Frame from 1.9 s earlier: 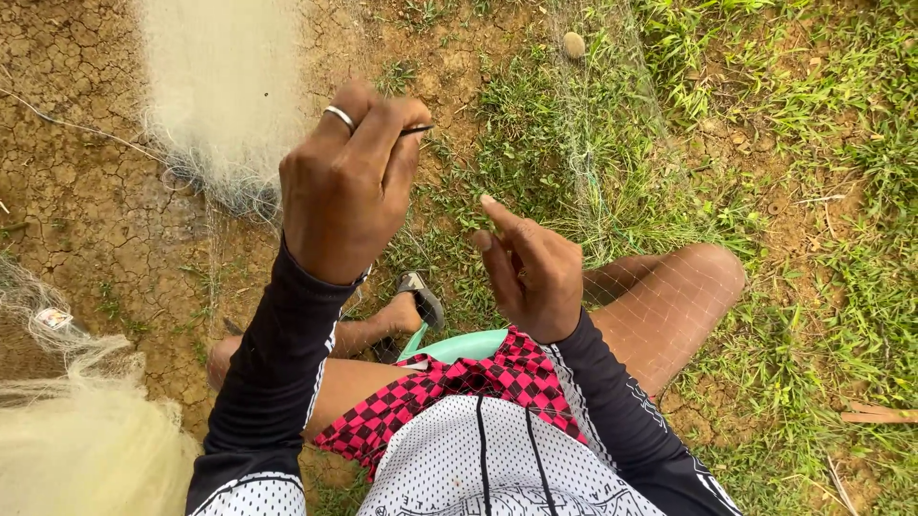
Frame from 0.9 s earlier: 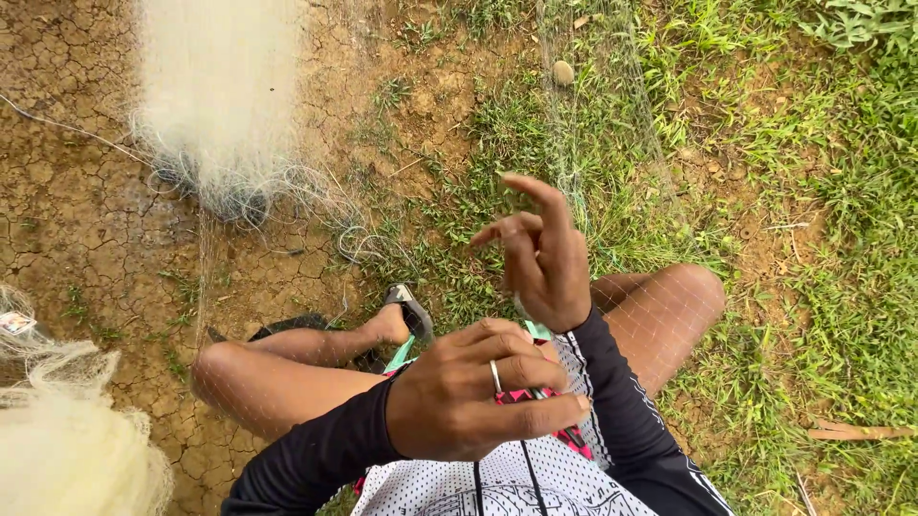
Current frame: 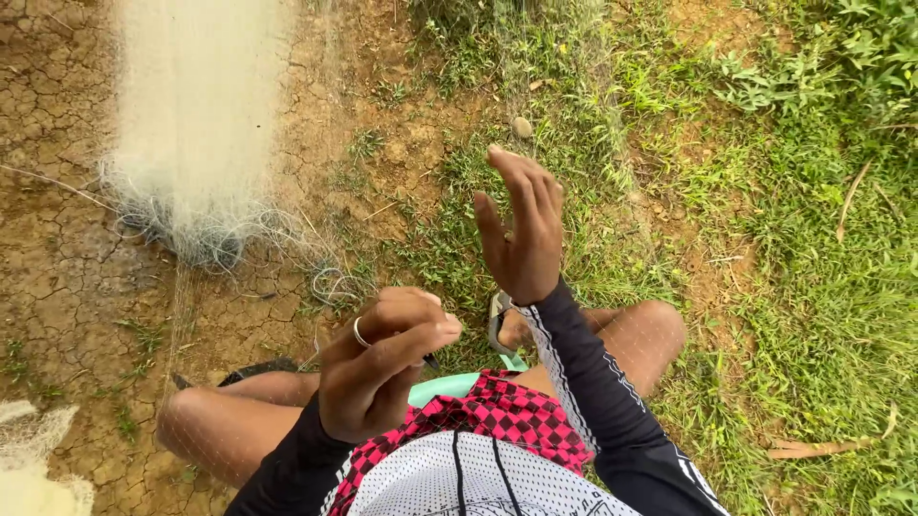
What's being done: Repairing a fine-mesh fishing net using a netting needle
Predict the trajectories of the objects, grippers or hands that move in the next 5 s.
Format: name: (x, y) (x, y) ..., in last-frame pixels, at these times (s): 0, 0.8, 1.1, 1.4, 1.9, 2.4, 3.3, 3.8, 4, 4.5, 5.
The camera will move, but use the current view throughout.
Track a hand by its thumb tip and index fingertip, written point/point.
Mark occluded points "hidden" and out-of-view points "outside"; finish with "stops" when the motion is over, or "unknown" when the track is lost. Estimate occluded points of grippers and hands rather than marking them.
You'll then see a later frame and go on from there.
small dark netting needle: (427, 358) (513, 385) (483, 316) (469, 184) (484, 150) (485, 157) (368, 93) (290, 335) (353, 302) (439, 258) (480, 168)
fine-mesh fishing net: (491, 161) (487, 184) (496, 176) (492, 177) (503, 163) (496, 171) (479, 173) (468, 212) (463, 215) (497, 191) (504, 179)
left hand: (412, 355)/(448, 336) (495, 381)/(508, 373) (485, 317)/(496, 317) (455, 189)/(463, 183) (465, 153)/(479, 147) (487, 176)/(500, 132) (355, 72)/(366, 60) (306, 340)/(319, 341) (409, 411)/(425, 404) (453, 268)/(460, 265) (461, 172)/(471, 167)
right hand: (480, 197)/(494, 156) (481, 204)/(497, 181) (506, 182)/(498, 179) (511, 170)/(495, 185) (520, 154)/(490, 177) (501, 168)/(477, 183) (491, 177)/(477, 176) (474, 216)/(470, 209) (467, 223)/(468, 214) (504, 191)/(503, 192) (516, 175)/(504, 181)

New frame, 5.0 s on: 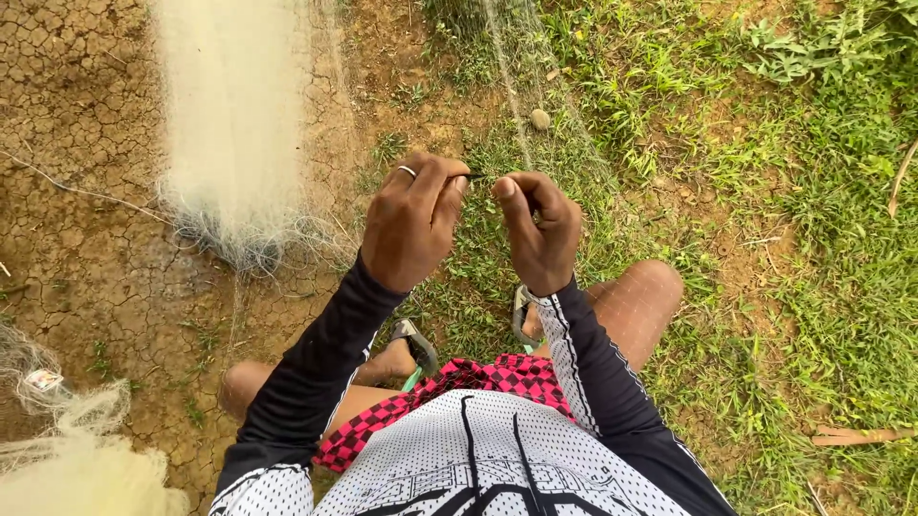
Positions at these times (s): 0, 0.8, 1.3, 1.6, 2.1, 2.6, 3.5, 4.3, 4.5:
small dark netting needle: (473, 176) (478, 182) (475, 165) (487, 207) (477, 182) (472, 169) (503, 195) (309, 319) hidden
fine-mesh fishing net: (496, 185) (507, 180) (492, 192) (479, 229) (503, 182) (500, 181) (492, 187) (476, 218) (467, 224)
left hand: (456, 181)/(466, 175) (459, 181)/(471, 179) (465, 175)/(485, 168) (465, 204)/(480, 197) (460, 198)/(459, 197) (456, 171)/(462, 165) (488, 194)/(500, 179) (304, 326)/(313, 314) (384, 352)/(397, 350)
right hand: (506, 181)/(497, 186) (521, 184)/(511, 186) (498, 194)/(503, 192) (481, 224)/(487, 195) (513, 184)/(509, 189) (514, 184)/(502, 182) (501, 188)/(489, 190) (507, 220)/(470, 210) (480, 229)/(473, 205)

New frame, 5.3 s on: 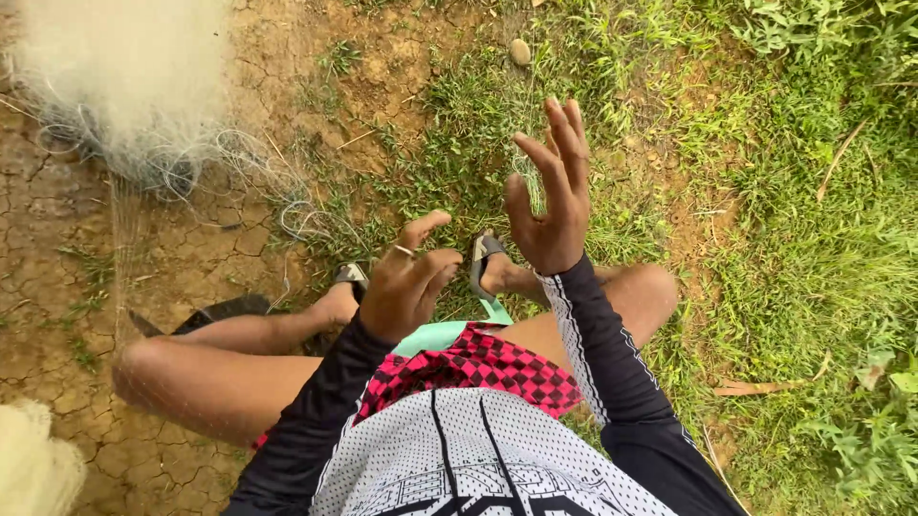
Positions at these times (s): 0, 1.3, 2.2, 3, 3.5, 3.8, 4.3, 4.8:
small dark netting needle: hidden (417, 276) (449, 308) (457, 206) (462, 140) (481, 155) (496, 127) (514, 97)
fine-mesh fishing net: (509, 165) (484, 178) (472, 183) (476, 182) (480, 180) (486, 182) (501, 182) (519, 183)
left hand: (449, 263)/(453, 262) (435, 295)/(445, 285) (452, 314)/(467, 306) (436, 262)/(458, 256) (445, 140)/(463, 132) (484, 164)/(507, 138) (547, 118)/(576, 113) (519, 113)/(544, 118)
right hand: (518, 172)/(511, 137) (472, 200)/(479, 166) (470, 213)/(469, 179) (488, 223)/(475, 187) (489, 229)/(479, 188) (494, 229)/(487, 188) (500, 228)/(503, 190) (515, 227)/(523, 190)

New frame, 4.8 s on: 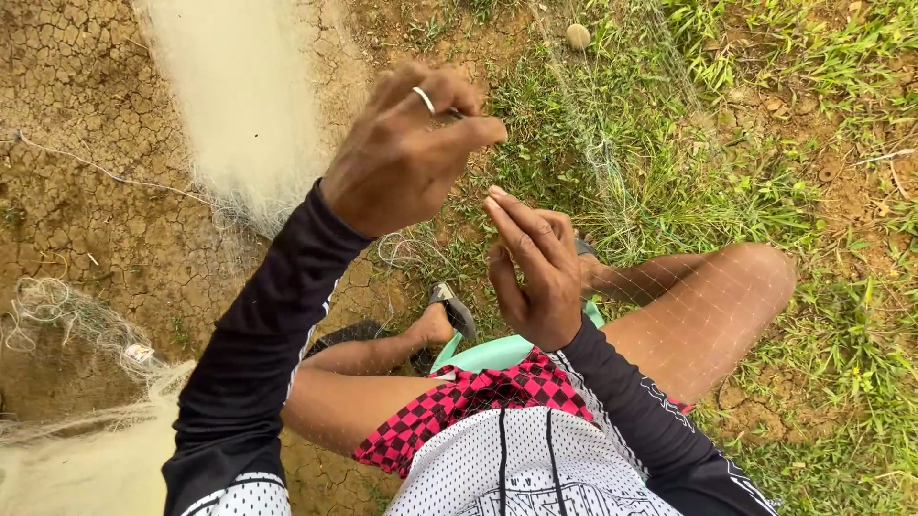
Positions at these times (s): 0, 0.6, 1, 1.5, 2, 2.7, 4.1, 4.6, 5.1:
small dark netting needle: (453, 115) (451, 141) (450, 160) (448, 186) (474, 171) (505, 153) hidden hidden hidden
fine-mesh fishing net: (488, 196) (529, 185) (522, 161) (483, 156) (461, 169) (519, 151) (472, 220) (480, 272) (473, 264)
left hand: (466, 127)/(491, 126) (491, 93)/(507, 92) (452, 191)/(477, 177) (426, 190)/(455, 183) (450, 236)/(482, 238) (485, 163)/(528, 137) (363, 366)/(409, 343) (448, 366)/(474, 343) unknown
right hand: (497, 241)/(489, 204) (542, 199)/(534, 195) (523, 157)/(550, 178) (492, 165)/(490, 132) (469, 180)/(442, 151) (528, 159)/(514, 159) (475, 233)/(477, 210) (481, 300)/(480, 273) (472, 303)/(472, 265)

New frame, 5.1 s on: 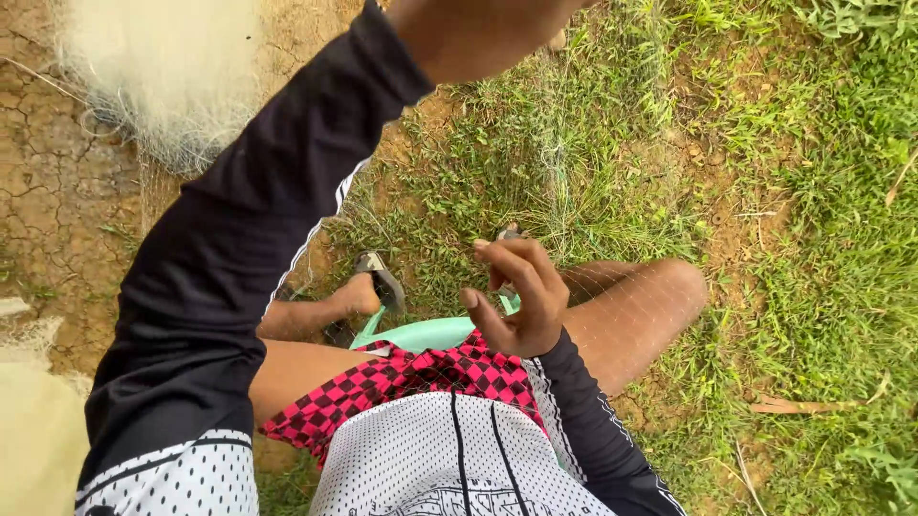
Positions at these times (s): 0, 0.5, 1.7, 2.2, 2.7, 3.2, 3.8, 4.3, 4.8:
small dark netting needle: hidden hidden hidden hidden hidden (291, 124) (314, 50) (461, 302) hidden
fine-mesh fishing net: (475, 249) (469, 245) (440, 218) (440, 220) (422, 223) (418, 227) (419, 241) (454, 233) (440, 234)
right hand: (466, 290)/(475, 250) (454, 295)/(464, 254) (423, 268)/(437, 209) (424, 269)/(434, 214) (408, 272)/(409, 225) (404, 296)/(399, 244) (404, 302)/(406, 247) (494, 262)/(438, 243) (434, 277)/(433, 234)

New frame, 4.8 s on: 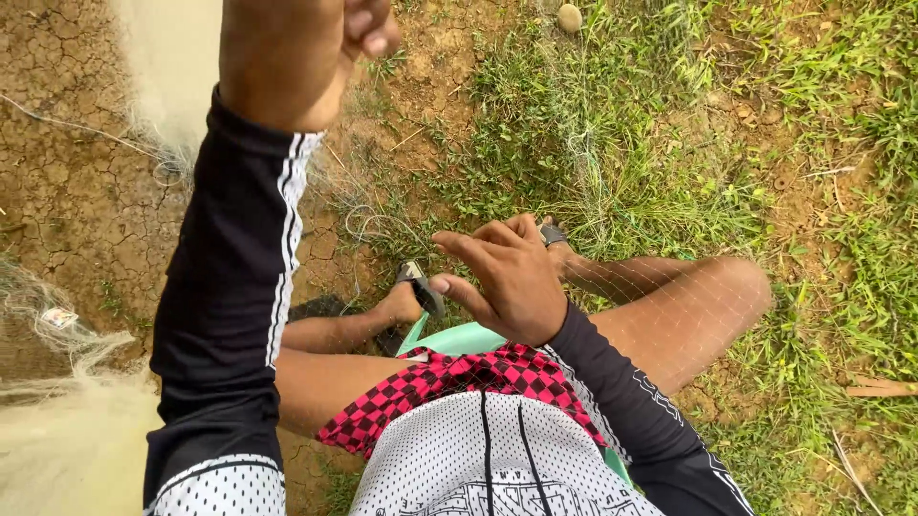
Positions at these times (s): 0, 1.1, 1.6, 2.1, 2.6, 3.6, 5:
small dark netting needle: hidden hidden (420, 174) (435, 238) (457, 184) hidden (499, 198)
fine-mesh fishing net: (439, 241) (497, 210) (503, 210) (512, 203) (497, 211) (506, 197) (513, 189)
left hand: outside/(344, 4) (437, 242)/(459, 215) (436, 174)/(450, 170) (426, 244)/(443, 224) (440, 198)/(451, 183) (471, 306)/(486, 298) (501, 211)/(523, 183)
right hand: (435, 284)/(435, 241) (507, 209)/(487, 228) (514, 209)/(493, 227) (520, 205)/(498, 223) (505, 210)/(488, 230) (511, 202)/(503, 206) (530, 192)/(510, 194)

